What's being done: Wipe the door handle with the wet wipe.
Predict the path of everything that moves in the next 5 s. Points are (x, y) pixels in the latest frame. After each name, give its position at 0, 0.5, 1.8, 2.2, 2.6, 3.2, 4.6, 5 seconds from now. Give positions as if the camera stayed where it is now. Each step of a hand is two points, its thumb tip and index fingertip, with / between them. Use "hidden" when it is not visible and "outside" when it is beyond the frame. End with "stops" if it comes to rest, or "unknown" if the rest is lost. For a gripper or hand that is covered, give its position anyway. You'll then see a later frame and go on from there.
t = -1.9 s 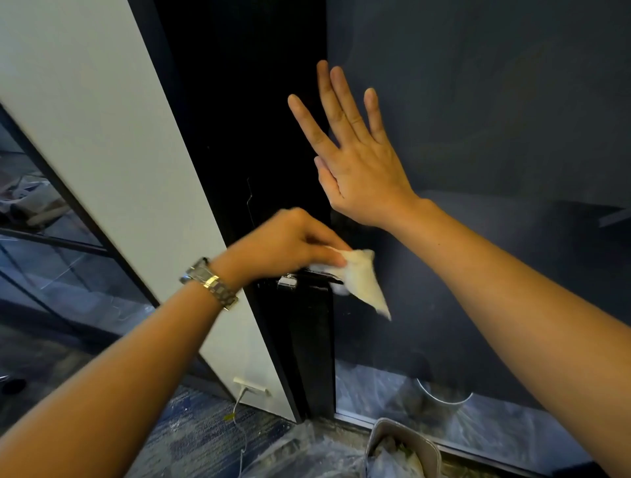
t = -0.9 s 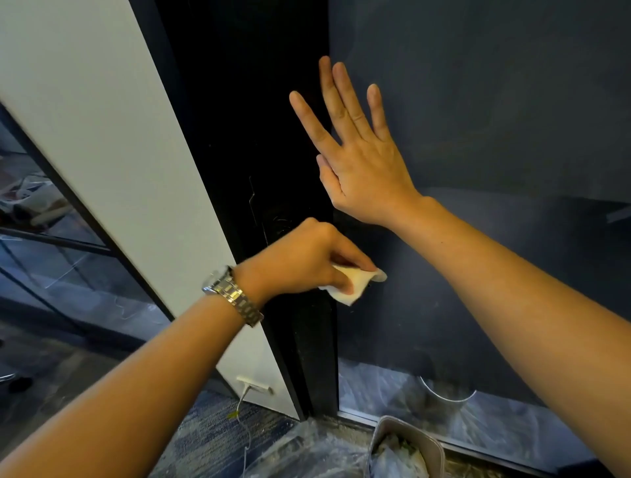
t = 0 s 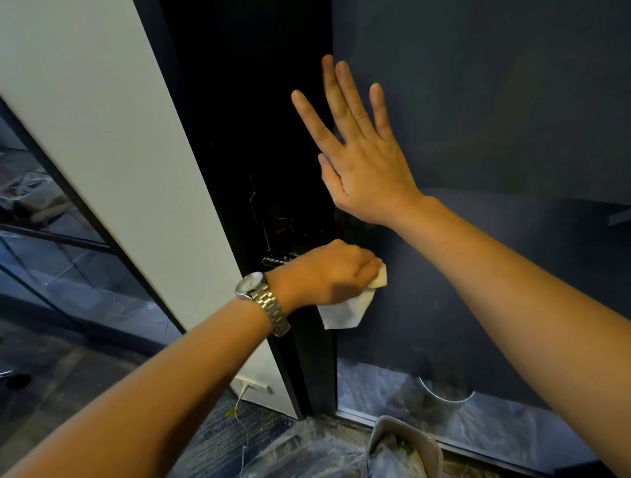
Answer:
white wet wipe: (350, 304) (296, 236) (293, 223) (301, 224) (276, 236) (287, 220) (271, 220) (295, 275)
left hand: (379, 259)/(360, 280) (284, 232)/(290, 224) (297, 211)/(291, 209) (303, 217)/(298, 216) (270, 225)/(276, 241) (279, 216)/(278, 206) (283, 220)/(282, 235) (298, 244)/(291, 244)
right hand: (322, 144)/(304, 85) (322, 145)/(301, 84) (323, 146)/(303, 84) (322, 145)/(302, 84) (324, 145)/(303, 82) (322, 147)/(303, 84) (302, 178)/(299, 90) (303, 179)/(301, 90)

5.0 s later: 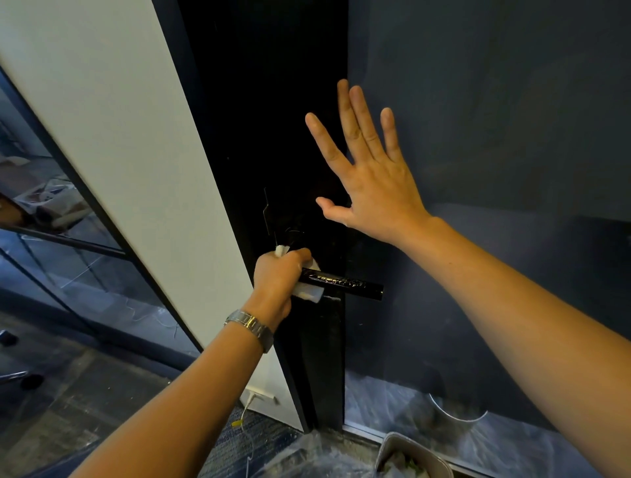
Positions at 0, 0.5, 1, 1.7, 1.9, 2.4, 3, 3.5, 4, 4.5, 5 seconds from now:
white wet wipe: (306, 287) (317, 251) (308, 291) (294, 237) (310, 249) (293, 228) (299, 234) (282, 294) (275, 302) hidden hidden
left hand: (309, 256)/(302, 256) (309, 246)/(322, 235) (315, 266)/(310, 260) (303, 242)/(295, 217) (307, 252)/(316, 236) (284, 227)/(295, 216) (290, 241)/(296, 220) (276, 247)/(287, 244) (281, 278)/(280, 270) (292, 285)/(301, 283) (295, 284)/(303, 277)
right hand: (315, 194)/(315, 109) (315, 194)/(315, 109) (316, 194)/(315, 109) (316, 195)/(315, 110) (317, 195)/(315, 110) (316, 194)/(314, 110) (314, 194)/(312, 111) (340, 207)/(314, 145) (343, 259)/(344, 277) (342, 262)/(344, 285) (341, 262)/(342, 285)

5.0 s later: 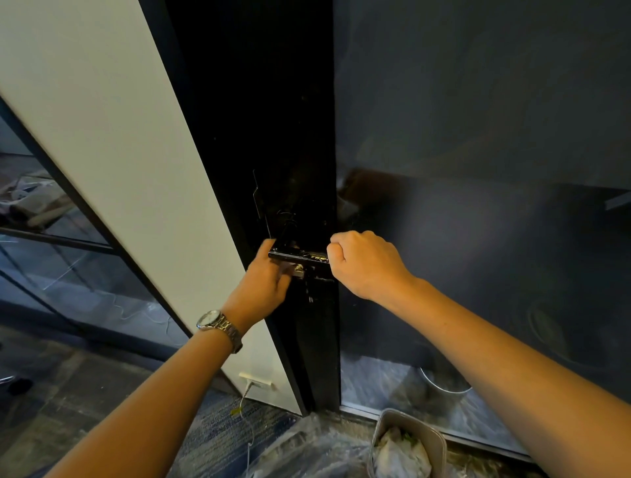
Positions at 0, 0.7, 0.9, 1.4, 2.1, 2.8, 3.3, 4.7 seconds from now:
white wet wipe: hidden hidden hidden hidden (293, 286) hidden hidden (303, 270)
left hand: (289, 266)/(296, 260) (289, 275)/(302, 267) (281, 272)/(293, 262) (286, 272)/(296, 261) (280, 266)/(288, 257) (310, 273)/(311, 272) (310, 282)/(315, 264) (307, 286)/(306, 279)

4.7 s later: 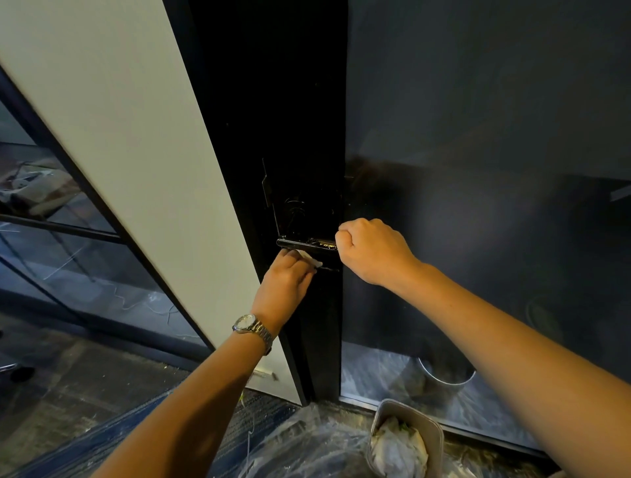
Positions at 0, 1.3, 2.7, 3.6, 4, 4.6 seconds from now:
white wet wipe: (309, 258) (325, 302) (320, 296) (330, 283) (327, 283) (320, 289)
left hand: (312, 274)/(312, 268) (315, 258)/(300, 256) (303, 253)/(304, 247) (303, 243)/(307, 238) (308, 310)/(317, 269) (305, 289)/(310, 262)
right hand: (342, 229)/(345, 254) (342, 229)/(347, 254) (342, 228)/(346, 253) (340, 228)/(342, 249) (334, 248)/(335, 241) (330, 247)/(341, 249)

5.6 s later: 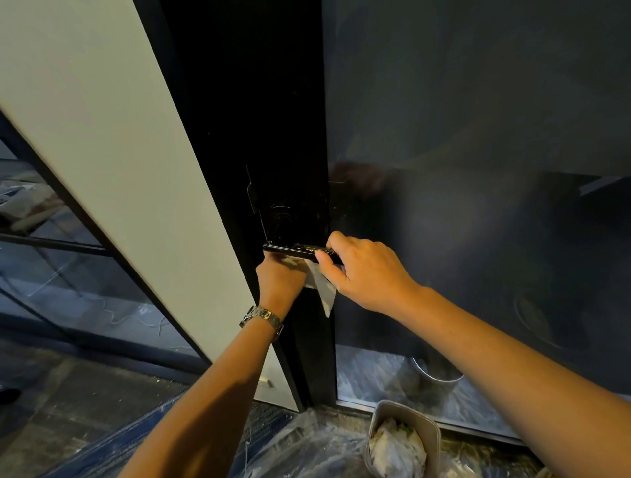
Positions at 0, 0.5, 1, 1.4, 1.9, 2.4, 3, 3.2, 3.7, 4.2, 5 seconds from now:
white wet wipe: (319, 283) (306, 282) (306, 283) (308, 282) (306, 269) (316, 279) (312, 274) (309, 276) (297, 263) (301, 269) (305, 274)
left hand: (302, 262)/(285, 249) (285, 268)/(281, 256) (284, 259)/(284, 258) (287, 258)/(288, 257) (288, 262)/(277, 247) (302, 258)/(296, 263) (293, 260)/(292, 258) (297, 263)/(296, 257) (304, 265)/(308, 257) (279, 261)/(273, 252) (296, 278)/(287, 256)

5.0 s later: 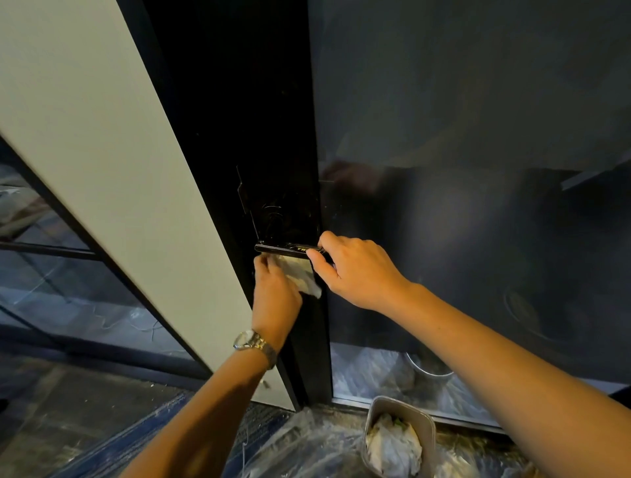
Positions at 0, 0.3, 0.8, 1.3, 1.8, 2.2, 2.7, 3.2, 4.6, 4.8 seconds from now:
white wet wipe: (299, 273) (292, 273) (312, 272) (314, 237) (307, 234) (273, 258) (299, 263) (301, 263) (267, 270) (259, 256)
left hand: (289, 277)/(280, 256) (278, 278)/(283, 294) (318, 270)/(317, 273) (321, 266)/(327, 265) (303, 253)/(299, 251) (266, 262)/(269, 264) (293, 264)/(285, 253) (285, 258)/(281, 253) (278, 264)/(285, 263) (270, 256)/(274, 257)

